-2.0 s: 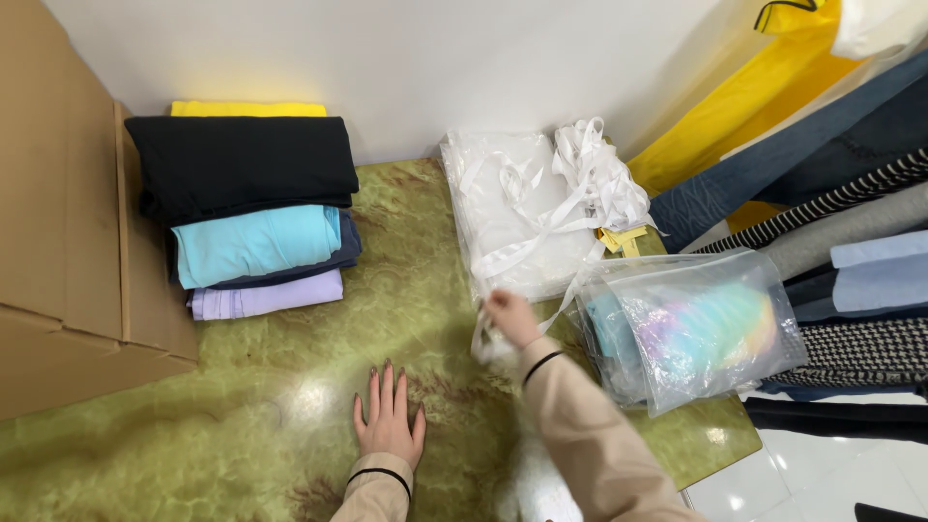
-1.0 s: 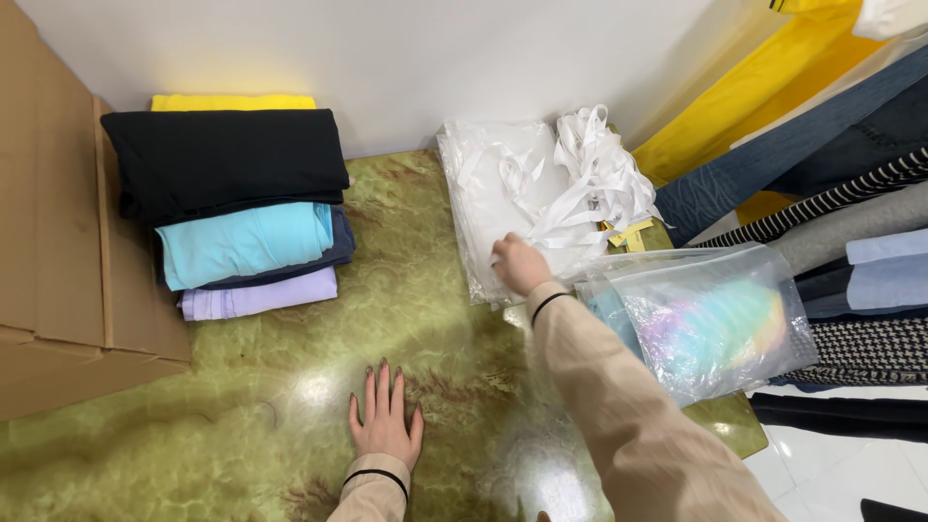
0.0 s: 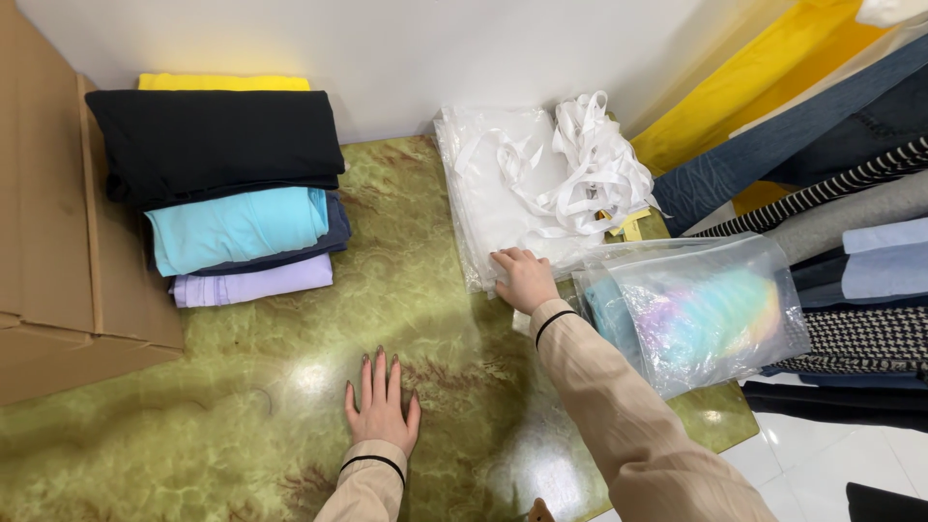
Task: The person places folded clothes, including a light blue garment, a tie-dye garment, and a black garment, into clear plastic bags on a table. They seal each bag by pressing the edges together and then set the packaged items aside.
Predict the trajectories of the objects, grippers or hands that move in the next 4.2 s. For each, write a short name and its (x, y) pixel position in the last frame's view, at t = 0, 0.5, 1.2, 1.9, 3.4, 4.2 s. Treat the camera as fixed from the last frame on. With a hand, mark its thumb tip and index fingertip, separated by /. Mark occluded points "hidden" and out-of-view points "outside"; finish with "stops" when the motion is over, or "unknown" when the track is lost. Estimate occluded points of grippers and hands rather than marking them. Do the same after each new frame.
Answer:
clear plastic zip bag: (505, 196) (502, 195) (503, 186) (500, 174) (439, 385) (445, 397)
left hand: (415, 396)/(396, 360) (414, 397)/(396, 360) (414, 397)/(396, 361) (415, 396)/(396, 361) (391, 399)/(397, 395) (428, 420)/(433, 415)
right hand: (499, 283)/(494, 254) (499, 274)/(495, 254) (509, 236)/(530, 252) (520, 208)/(533, 236) (412, 481)/(407, 484) (411, 422)/(424, 418)

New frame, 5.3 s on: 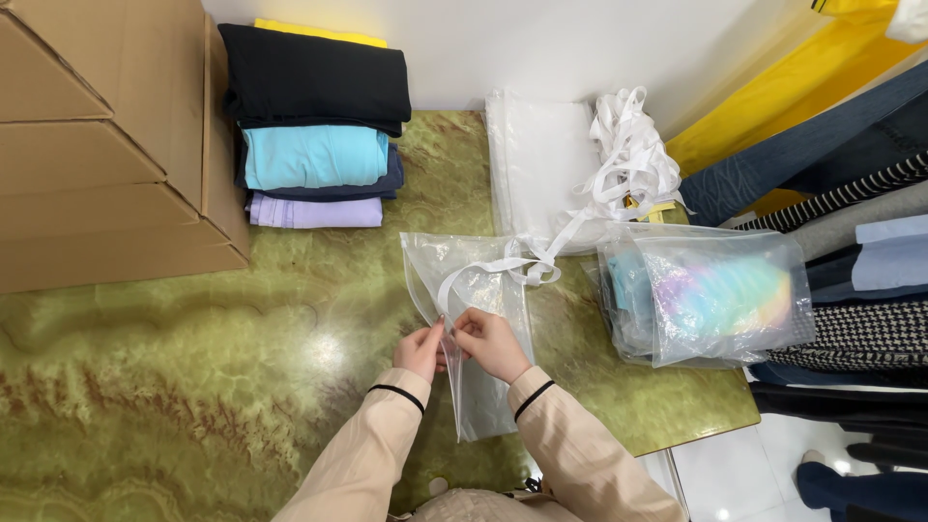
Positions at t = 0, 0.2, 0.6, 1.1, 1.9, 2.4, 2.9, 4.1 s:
clear plastic zip bag: (471, 316) (471, 319) (473, 323) (476, 322) (476, 331) (472, 345) (470, 350) (271, 463)
left hand: (447, 320)/(450, 338) (448, 325)/(449, 336) (444, 327)/(451, 337) (444, 334)/(448, 336) (444, 345)/(450, 345) (436, 362)/(440, 364) (425, 312)/(420, 322) outside
right hand: (458, 337)/(453, 332) (458, 334)/(455, 334) (457, 330)/(455, 341) (452, 345)/(454, 338) (457, 333)/(453, 320) (417, 276)/(424, 266) (444, 276)/(445, 277) (37, 374)/(26, 380)

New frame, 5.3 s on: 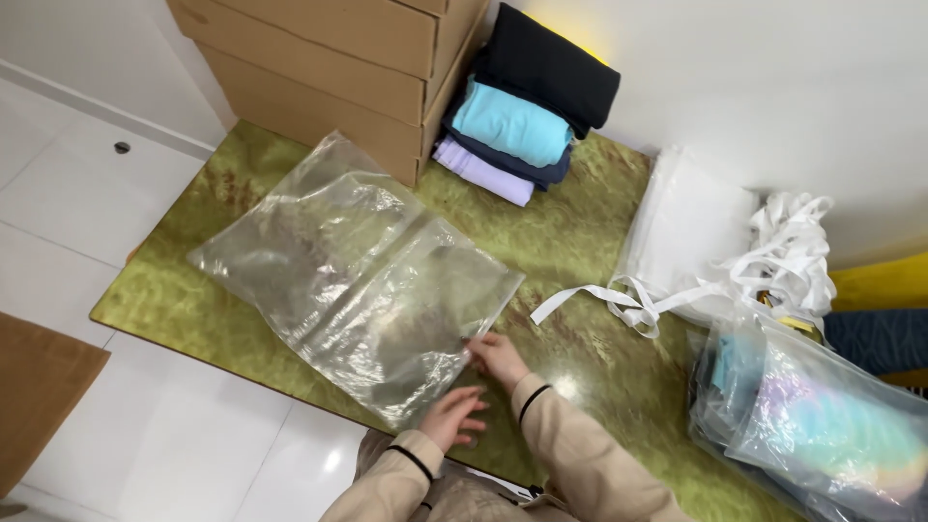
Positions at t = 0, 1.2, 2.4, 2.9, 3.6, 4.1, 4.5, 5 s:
tangled white ribbon: (725, 283) (765, 265) (757, 287) stops
clear plastic zip bag: (360, 278) (412, 250) (391, 285) (394, 286) (382, 279) (372, 256) (376, 243) (376, 243)
left hand: (476, 396)/(480, 389) (508, 328)/(503, 281) (475, 333)/(467, 293) (487, 307)/(473, 290) (466, 271)/(457, 280) (452, 251)/(444, 265) (454, 256)/(446, 271) (447, 258)/(441, 270)
right hand: (466, 343)/(464, 348) (861, 249)/(868, 247) (512, 317)/(523, 308) (511, 312)/(513, 310) (491, 298)/(483, 280) (511, 246)/(498, 250) (603, 92)/(597, 119) (585, 87)/(588, 101)

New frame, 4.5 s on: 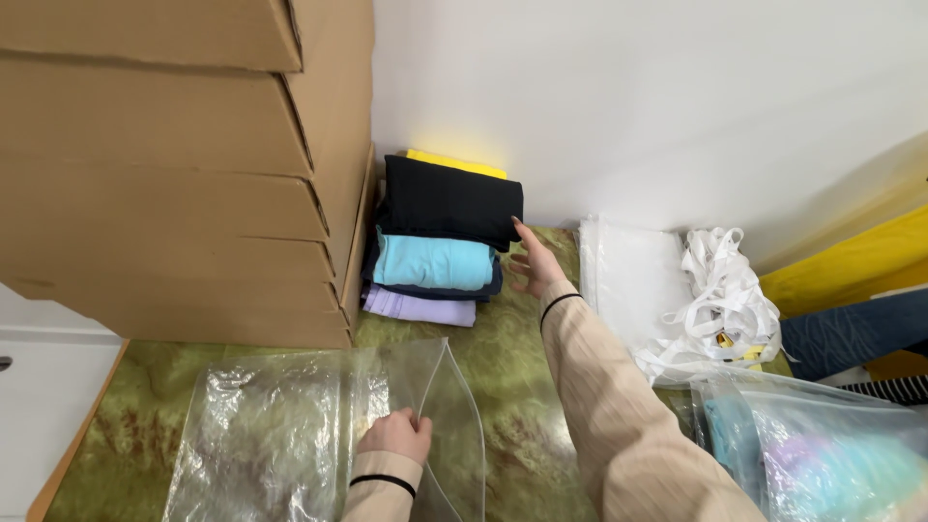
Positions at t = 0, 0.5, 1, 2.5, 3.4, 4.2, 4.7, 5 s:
clear plastic zip bag: (331, 442) (330, 435) (328, 442) (328, 462) (326, 468) (327, 470) (342, 468) (340, 467)
folded black garment: (452, 203) (451, 200) (452, 189) (555, 454) (538, 451) (530, 462) (466, 432) (446, 426)
left hand: (420, 421)/(417, 440) (414, 420)/(411, 436) (415, 422)/(410, 436) (445, 428)/(436, 443) (446, 434)/(441, 438) (458, 435)/(450, 434) (483, 469)/(474, 458) (471, 510)/outside
right hand: (516, 221)/(517, 232) (497, 213)/(503, 220) (504, 191)/(511, 191) (548, 454)/(566, 449) (531, 466)/(537, 432) (520, 477)/(495, 428) (465, 437)/(467, 405) (450, 432)/(459, 411)

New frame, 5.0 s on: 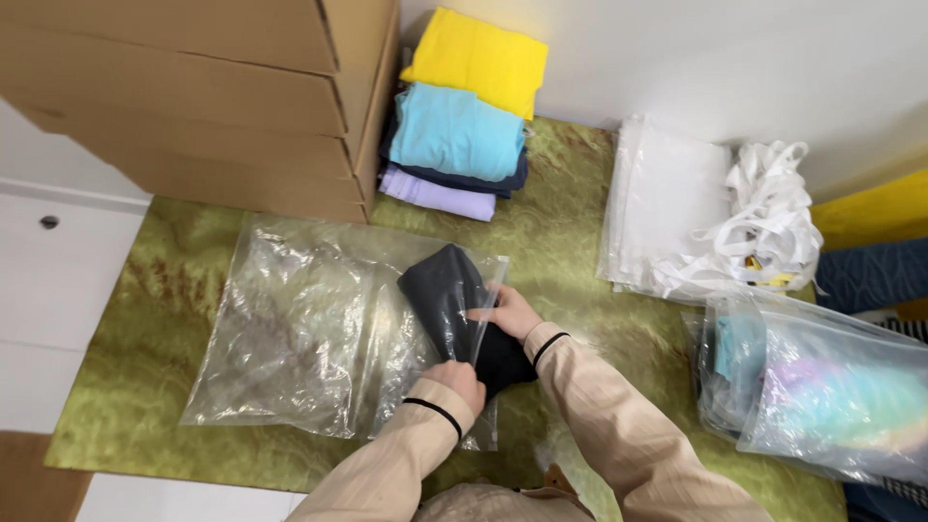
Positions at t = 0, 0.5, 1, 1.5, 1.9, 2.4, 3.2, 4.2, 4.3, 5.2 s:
clear plastic zip bag: (355, 334) (352, 340) (349, 344) (351, 343) (350, 338) (361, 351) (362, 354) (365, 347) (367, 349) (367, 358)
folded black garment: (458, 315) (389, 319) (330, 330) (263, 315) stops
left hand: (475, 384)/(463, 395) (488, 383)/(479, 397) (492, 406)/(482, 417) (477, 415)/(465, 423) (489, 394)/(477, 406) (459, 425)/(450, 432) (465, 465)/(463, 477) (467, 457)/(470, 476) (469, 460)/(471, 478) (468, 490)/(462, 521)
right hand: (461, 317)/(472, 301) (396, 311)/(397, 300) (339, 331)/(365, 307) (277, 320)/(284, 318) (482, 325)/(467, 324) (503, 362)/(506, 356) (504, 409)/(478, 438) (480, 418)/(485, 428) (484, 400)/(490, 409) (513, 283)/(520, 295)

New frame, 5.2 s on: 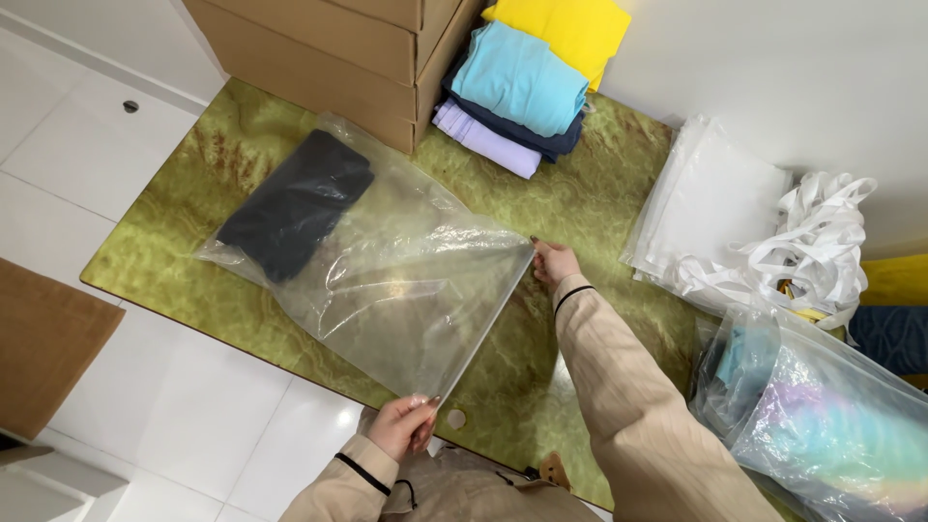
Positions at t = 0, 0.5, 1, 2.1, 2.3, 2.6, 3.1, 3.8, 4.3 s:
clear plastic zip bag: (377, 261) (377, 269) (405, 274) (432, 298) (427, 296) (411, 285) (380, 263) (371, 256) (373, 258)
folded black garment: (296, 203) (296, 203) (323, 217) (362, 249) (359, 249) (362, 255) (360, 253) (366, 257) (373, 260)
left hand: (437, 400)/(424, 427) (413, 431)/(409, 430) (400, 356)/(393, 315) (364, 353)/(372, 336) (351, 354)/(359, 343) (327, 350)/(347, 355) (287, 319)/(351, 349) (335, 355)/(328, 341) (313, 347)/(334, 356)
right hand: (532, 238)/(536, 251) (500, 292)/(502, 304) (536, 289)/(535, 300) (538, 273)/(537, 213) (516, 271)/(503, 260) (498, 253)/(475, 243) (441, 209)/(441, 205) (453, 203)/(444, 204) (480, 239)/(472, 246)

